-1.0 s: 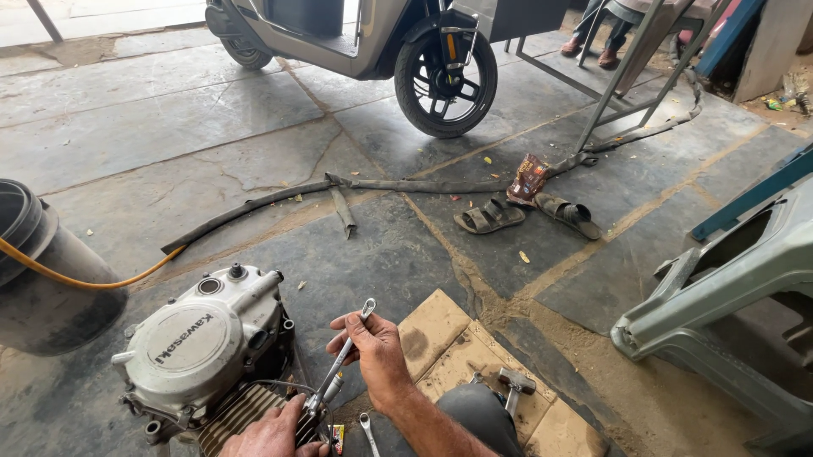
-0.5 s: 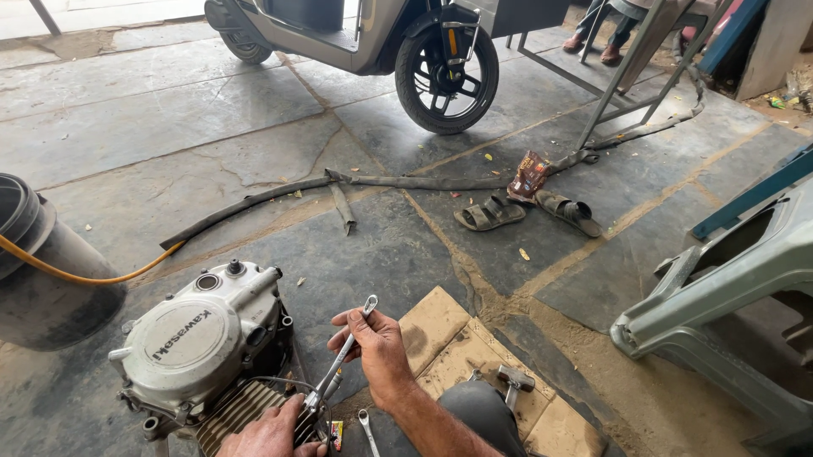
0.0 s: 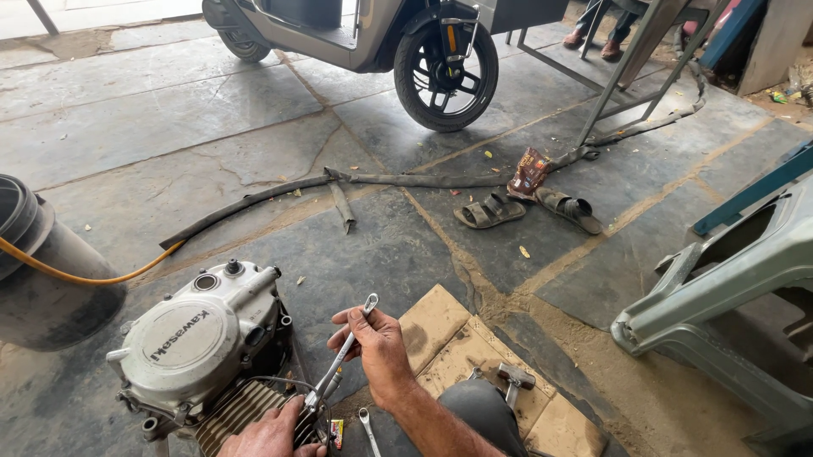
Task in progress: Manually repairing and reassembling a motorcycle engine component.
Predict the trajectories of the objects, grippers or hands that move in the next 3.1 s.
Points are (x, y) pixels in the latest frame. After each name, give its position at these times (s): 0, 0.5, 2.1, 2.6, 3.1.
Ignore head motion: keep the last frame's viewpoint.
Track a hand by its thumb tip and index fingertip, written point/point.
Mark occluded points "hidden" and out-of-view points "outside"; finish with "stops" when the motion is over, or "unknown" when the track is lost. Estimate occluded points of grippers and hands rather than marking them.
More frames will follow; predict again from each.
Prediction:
left hand: (320, 450)/(297, 394) (319, 453)/(297, 395) (355, 447)/(327, 400) (355, 443)/(331, 398) (347, 437)/(330, 388)

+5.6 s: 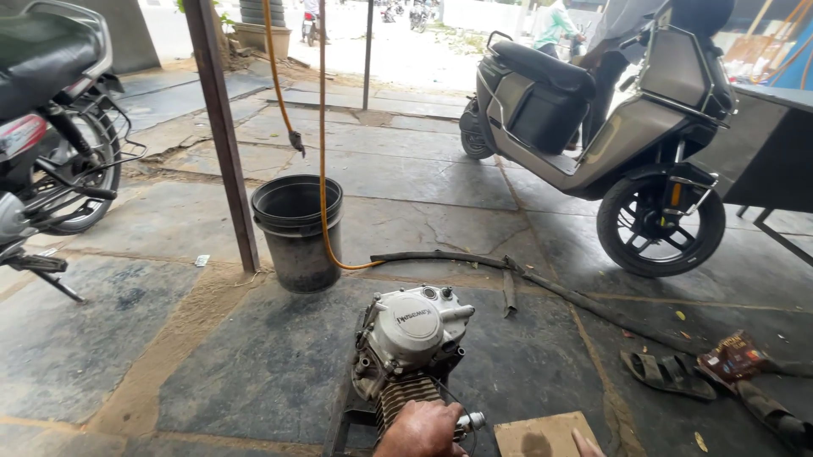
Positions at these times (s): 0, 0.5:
left hand: outside/(450, 420) (455, 439)/(458, 426)
right hand: (549, 442)/(569, 415) (551, 382)/(552, 376)

